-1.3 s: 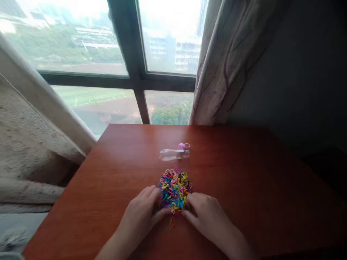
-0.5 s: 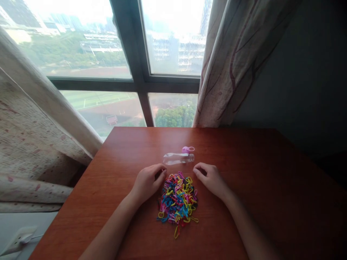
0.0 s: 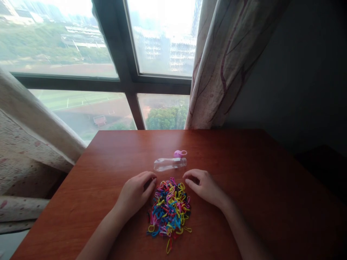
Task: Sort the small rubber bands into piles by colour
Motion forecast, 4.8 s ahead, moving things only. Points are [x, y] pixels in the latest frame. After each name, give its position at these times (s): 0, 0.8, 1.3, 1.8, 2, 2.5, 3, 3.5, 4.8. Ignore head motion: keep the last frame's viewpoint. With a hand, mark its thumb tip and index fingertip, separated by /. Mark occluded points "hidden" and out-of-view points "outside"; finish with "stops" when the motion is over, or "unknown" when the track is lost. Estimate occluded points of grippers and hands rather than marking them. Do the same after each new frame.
yellow rubber band: hidden hidden hidden hidden hidden hidden [190, 185] [187, 184] [200, 173]
right hand: [187, 181]/[183, 180] [188, 186]/[184, 187] [188, 187]/[184, 187] [186, 187]/[185, 188] [186, 187]/[186, 189] [189, 188]/[189, 189] [192, 185]/[192, 187] [191, 184]/[190, 186] [204, 175]/[201, 173]

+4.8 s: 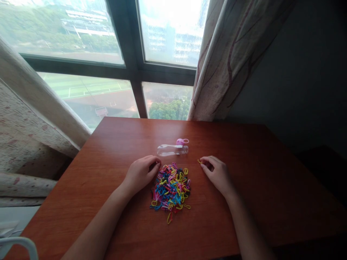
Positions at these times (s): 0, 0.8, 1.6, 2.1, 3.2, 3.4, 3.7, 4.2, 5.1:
yellow rubber band: hidden hidden hidden hidden hidden hidden [180, 177] [195, 165] [199, 166]
left hand: [159, 165]/[161, 167] [159, 165]/[161, 166] [159, 179]/[160, 180] [158, 179]/[161, 180] [159, 179]/[161, 179] [159, 178]/[161, 179] [159, 178]/[161, 179] [158, 179]/[161, 179] [169, 177]/[172, 175]
right hand: [202, 164]/[200, 162] [202, 164]/[200, 163] [178, 208]/[182, 205] [185, 194]/[184, 196] [188, 181]/[185, 180] [183, 178]/[179, 172] [184, 179]/[180, 179] [199, 166]/[198, 167] [206, 165]/[203, 167]

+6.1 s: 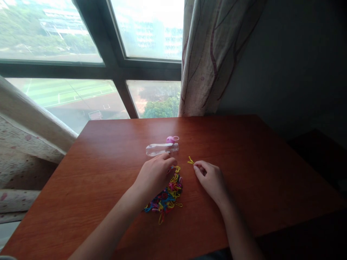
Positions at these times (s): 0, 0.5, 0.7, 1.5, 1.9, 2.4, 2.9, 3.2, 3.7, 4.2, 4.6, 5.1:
yellow rubber band: [177, 169] [192, 160] [191, 160] hidden hidden hidden hidden hidden hidden hidden hidden hidden
blue rubber band: hidden hidden hidden hidden hidden [168, 195] [188, 169] [200, 157] [210, 159] [207, 158] stops
left hand: [174, 169]/[175, 169] [188, 161]/[190, 160] [185, 160]/[185, 159] [154, 168]/[156, 169] [154, 170]/[157, 169] [155, 170]/[158, 170] [155, 170]/[158, 170] [154, 170]/[158, 170] [155, 170]/[158, 170] [155, 170]/[158, 169] [165, 197]/[169, 195] [166, 197]/[171, 196]
right hand: [196, 167]/[194, 168] [197, 167]/[193, 168] [197, 167]/[194, 168] [181, 182]/[177, 177] [173, 201]/[166, 199] [173, 197]/[168, 198] [191, 169]/[190, 169] [203, 156]/[202, 157] [213, 158]/[212, 160] [211, 157]/[210, 157] [200, 166]/[196, 165] [199, 167]/[195, 167]

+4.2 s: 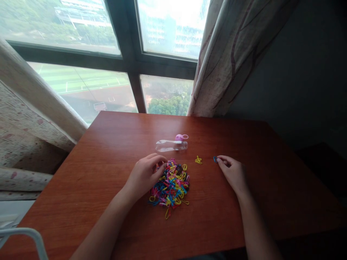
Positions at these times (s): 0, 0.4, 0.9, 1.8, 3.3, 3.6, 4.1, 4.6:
blue rubber band: hidden hidden hidden [200, 167] [216, 159] [216, 159] [216, 159] hidden
yellow rubber band: hidden hidden hidden hidden hidden [185, 174] [189, 174] [199, 160]
left hand: [165, 164]/[168, 165] [173, 192]/[177, 190] [174, 192]/[178, 192] [199, 168]/[201, 169] [164, 178]/[170, 178] [165, 179]/[170, 178] [164, 179]/[169, 177] [162, 177]/[166, 176]
right hand: [219, 159]/[217, 159] [208, 166]/[204, 165] [208, 167]/[203, 167] [207, 172]/[202, 172] [193, 178]/[189, 174] [187, 178]/[182, 174] [194, 175]/[192, 175] [201, 162]/[201, 162]

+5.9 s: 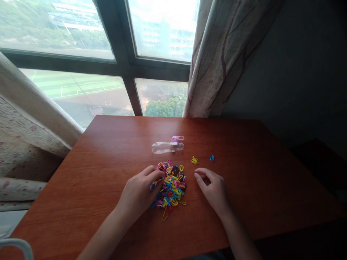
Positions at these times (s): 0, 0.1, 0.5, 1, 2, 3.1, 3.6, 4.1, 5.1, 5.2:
red rubber band: hidden hidden hidden hidden hidden hidden [176, 183] [176, 184] [214, 173] [214, 173]
left hand: [160, 180]/[164, 179] [158, 178]/[161, 178] [169, 176]/[172, 176] [198, 173]/[199, 174] [192, 176]/[195, 175] [161, 186]/[166, 182] [159, 185]/[163, 182] [157, 183]/[160, 180] [155, 181]/[157, 178] [154, 181]/[156, 178]
right hand: [197, 174]/[195, 174] [200, 175]/[197, 175] [204, 172]/[202, 172] [211, 168]/[208, 168] [210, 168]/[207, 168] [188, 189]/[184, 188] [180, 184]/[176, 184] [181, 186]/[177, 187] [217, 175]/[216, 175] [217, 175]/[216, 174]

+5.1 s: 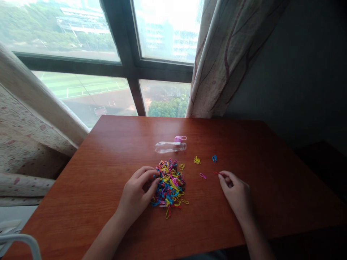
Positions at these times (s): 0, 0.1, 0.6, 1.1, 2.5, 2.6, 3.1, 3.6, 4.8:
left hand: [159, 179]/[161, 177] [158, 179]/[160, 177] [163, 183]/[167, 180] [173, 182]/[175, 183] [165, 201]/[169, 200] [165, 199]/[168, 199] [163, 195]/[165, 195] [160, 190]/[162, 190] [162, 204]/[163, 204]
right hand: [219, 175]/[219, 176] [220, 175]/[219, 174] [205, 181]/[202, 177] [200, 183]/[195, 181] [200, 185]/[194, 184] [200, 185]/[194, 184] [199, 185]/[194, 184] [199, 185]/[194, 184] [201, 162]/[198, 162]

